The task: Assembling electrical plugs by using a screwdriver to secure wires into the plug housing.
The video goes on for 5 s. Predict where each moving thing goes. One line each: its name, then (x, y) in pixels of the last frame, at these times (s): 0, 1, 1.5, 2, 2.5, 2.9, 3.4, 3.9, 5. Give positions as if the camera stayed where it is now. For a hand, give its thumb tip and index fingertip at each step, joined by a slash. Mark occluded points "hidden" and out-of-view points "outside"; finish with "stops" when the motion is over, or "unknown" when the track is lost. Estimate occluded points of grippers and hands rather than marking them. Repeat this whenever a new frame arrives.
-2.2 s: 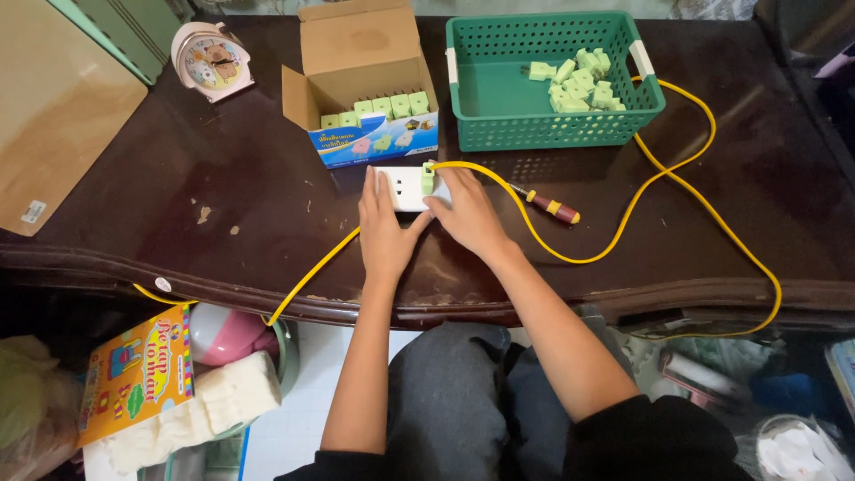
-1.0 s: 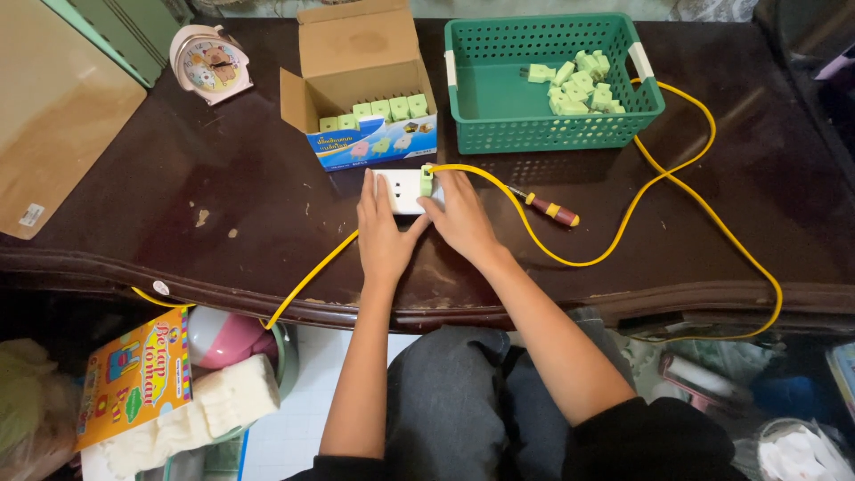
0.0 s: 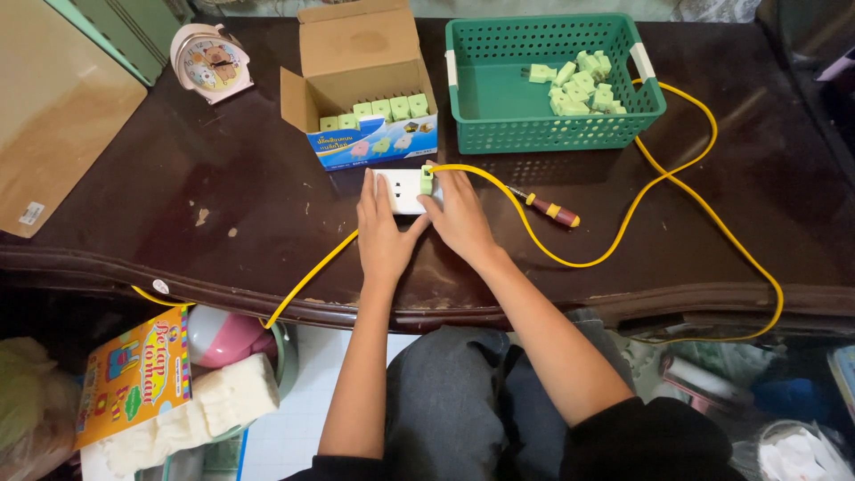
light green plug with yellow cord: (426, 180) (426, 179) (427, 178) (466, 170) (508, 220) (506, 231) stops
maroon and yellow screwdriver: (548, 208) (548, 208) (548, 208) (548, 208) (548, 208) (547, 199) (528, 202) (521, 205) (511, 208)
left hand: (430, 215)/(380, 176) (427, 216)/(381, 175) (430, 215)/(380, 177) (449, 213)/(407, 167) (514, 233)/(507, 209) (510, 243)/(506, 219) (507, 248)/(501, 224) stops
right hand: (421, 199)/(428, 167) (422, 196)/(431, 169) (423, 194)/(432, 168) (449, 184)/(463, 165) (562, 211)/(557, 215) (553, 210)/(566, 206) (530, 183)/(538, 180) (530, 184)/(533, 177) (513, 196)/(522, 186)

